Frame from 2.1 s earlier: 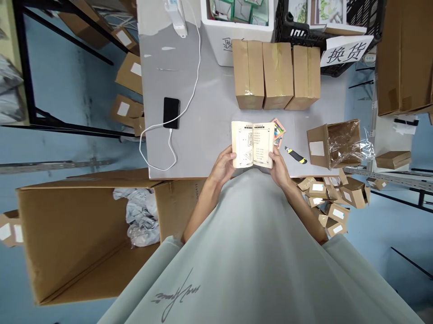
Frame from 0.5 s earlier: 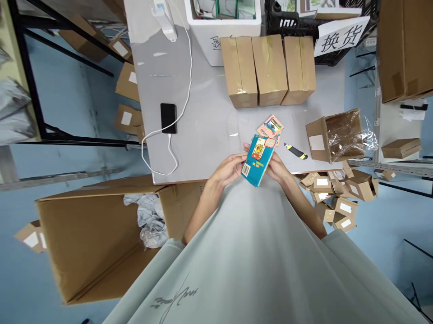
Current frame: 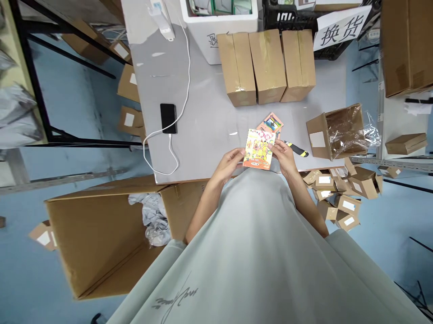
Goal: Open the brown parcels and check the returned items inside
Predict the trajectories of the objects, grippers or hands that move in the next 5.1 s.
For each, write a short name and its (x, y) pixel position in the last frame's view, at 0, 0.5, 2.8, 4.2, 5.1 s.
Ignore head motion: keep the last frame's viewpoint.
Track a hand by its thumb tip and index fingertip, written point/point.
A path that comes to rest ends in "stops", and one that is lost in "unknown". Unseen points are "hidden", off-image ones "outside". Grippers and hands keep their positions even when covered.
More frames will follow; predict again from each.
small book with yellow cartoon front and blue back: (259, 149) (253, 144) outside stops
pink book with tree picture: (272, 123) (272, 123) (268, 126) (258, 141) (249, 136)
left hand: (247, 151)/(249, 152) (246, 149)/(243, 147) (263, 132)/(260, 129) (246, 150)/(244, 137) (248, 150)/(245, 143)
right hand: (266, 144)/(268, 142) (262, 151)/(261, 146) (270, 128)/(271, 129) (260, 156)/(258, 153) (258, 153)/(253, 141)

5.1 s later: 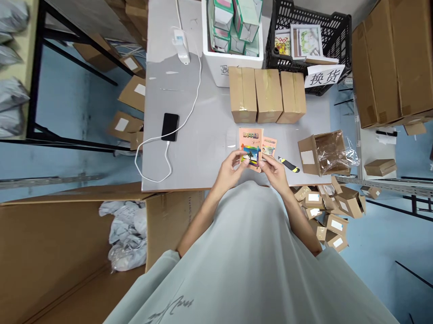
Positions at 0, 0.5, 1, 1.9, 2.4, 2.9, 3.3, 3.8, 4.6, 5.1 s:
pink book with tree picture: (250, 148) (253, 152) (252, 157) (256, 156) (255, 157) (264, 162) (261, 163) (263, 162) (255, 157) (265, 148)
left hand: (249, 161)/(246, 155) (255, 155)/(253, 150) (242, 148)/(244, 147) (243, 155)/(240, 143) (244, 157)/(243, 146) (254, 160)/(252, 153) (245, 161)/(244, 152) (246, 159)/(245, 152) (253, 150)/(252, 146) (272, 143)/(267, 137)
right hand: (259, 162)/(253, 153) (246, 166)/(249, 166) (259, 155)/(259, 150) (267, 154)/(266, 149) (268, 156)/(265, 151) (272, 153)/(258, 162) (277, 154)/(264, 159) (281, 153)/(268, 159) (276, 155)/(268, 152) (280, 140)/(276, 136)

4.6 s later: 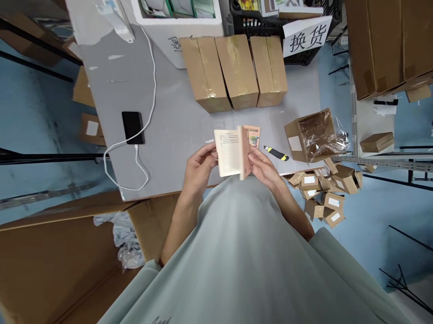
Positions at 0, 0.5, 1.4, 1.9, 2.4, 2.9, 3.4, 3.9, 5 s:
pink book with tree picture: (233, 152) (245, 139) outside stops
pink book with child picture: (252, 137) (252, 137) (252, 137) (247, 141) (236, 149) (211, 161) (203, 159) (202, 160) (183, 167)
left hand: (218, 150)/(220, 144) (243, 138)/(241, 129) (242, 123)/(237, 122) (247, 147)/(242, 147) (230, 151)/(231, 149) (213, 159)/(214, 145) (216, 170)/(217, 159) (223, 171)/(218, 161) (180, 162)/(201, 154)
right hand: (248, 153)/(242, 148) (253, 133)/(253, 127) (261, 118)/(265, 118) (244, 144)/(247, 145) (246, 151)/(248, 150) (235, 162)/(237, 158) (209, 178)/(216, 169) (214, 175)/(220, 158) (225, 165)/(222, 156)

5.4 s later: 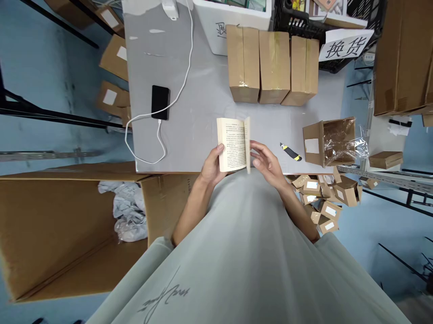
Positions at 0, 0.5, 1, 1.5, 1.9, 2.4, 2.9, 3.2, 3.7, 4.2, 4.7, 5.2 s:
pink book with child picture: (234, 145) (238, 146) (248, 149) (255, 150) (257, 145) (258, 147) (256, 147) (260, 145) (269, 127) (320, 4) stops
left hand: (224, 143)/(239, 138) (230, 144)/(244, 139) (241, 144)/(248, 148) (254, 144)/(252, 151) (248, 140)/(245, 149) (255, 140)/(252, 146) (251, 143)/(246, 138) (252, 149)/(251, 138) (275, 125)/(271, 119) (327, 10)/outside (292, 123)/(288, 123) (322, 127)/(322, 122)
right hand: (251, 160)/(243, 145) (243, 161)/(244, 152) (243, 164)/(254, 148) (263, 159)/(259, 144) (283, 144)/(256, 141) (274, 144)/(252, 143) (268, 143)/(261, 145) (270, 142)/(267, 144) (288, 127)/(285, 125) (350, 20)/(355, 16) (324, 136)/(321, 135) (329, 158)/(331, 159)

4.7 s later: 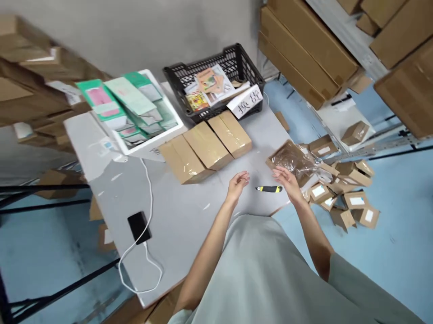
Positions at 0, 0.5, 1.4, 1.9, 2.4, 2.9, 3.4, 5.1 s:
opened brown parcel with loose clear tape: (291, 163) (292, 164) (289, 174) (289, 172) (329, 175) (404, 214) (387, 212) hidden
left hand: (248, 175)/(248, 173) (277, 156)/(276, 150) (283, 180)/(281, 166) (284, 165)/(276, 158) (318, 168)/(315, 161) (385, 201)/(393, 192) unknown
right hand: (276, 174)/(276, 168) (302, 176)/(306, 173) (306, 176)/(301, 175) (301, 178)/(301, 174) (337, 188)/(336, 186) (401, 234)/(392, 230) (367, 208)/(358, 208) (204, 178)/(210, 170)

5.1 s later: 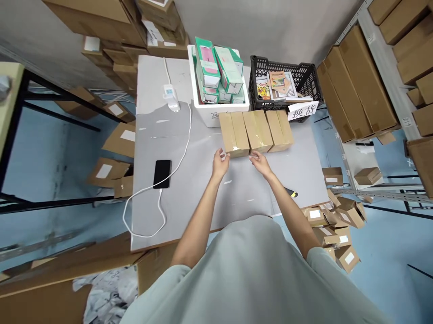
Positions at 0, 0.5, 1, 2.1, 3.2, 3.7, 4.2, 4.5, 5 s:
sealed brown parcel: (234, 134) (232, 145) (235, 178) (246, 180) (233, 177) (250, 168) (230, 157) (228, 148) (229, 143)
sealed brown parcel: (258, 131) (258, 131) (258, 131) (258, 131) (258, 131) (247, 134) (234, 128) (228, 123) (227, 119)
right hand: (246, 155)/(249, 152) (242, 166)/(242, 159) (247, 178)/(249, 167) (262, 188)/(262, 177) (255, 175)/(251, 168) (267, 162)/(263, 157) (247, 155)/(245, 150) (246, 149)/(244, 145) (247, 150)/(245, 144)

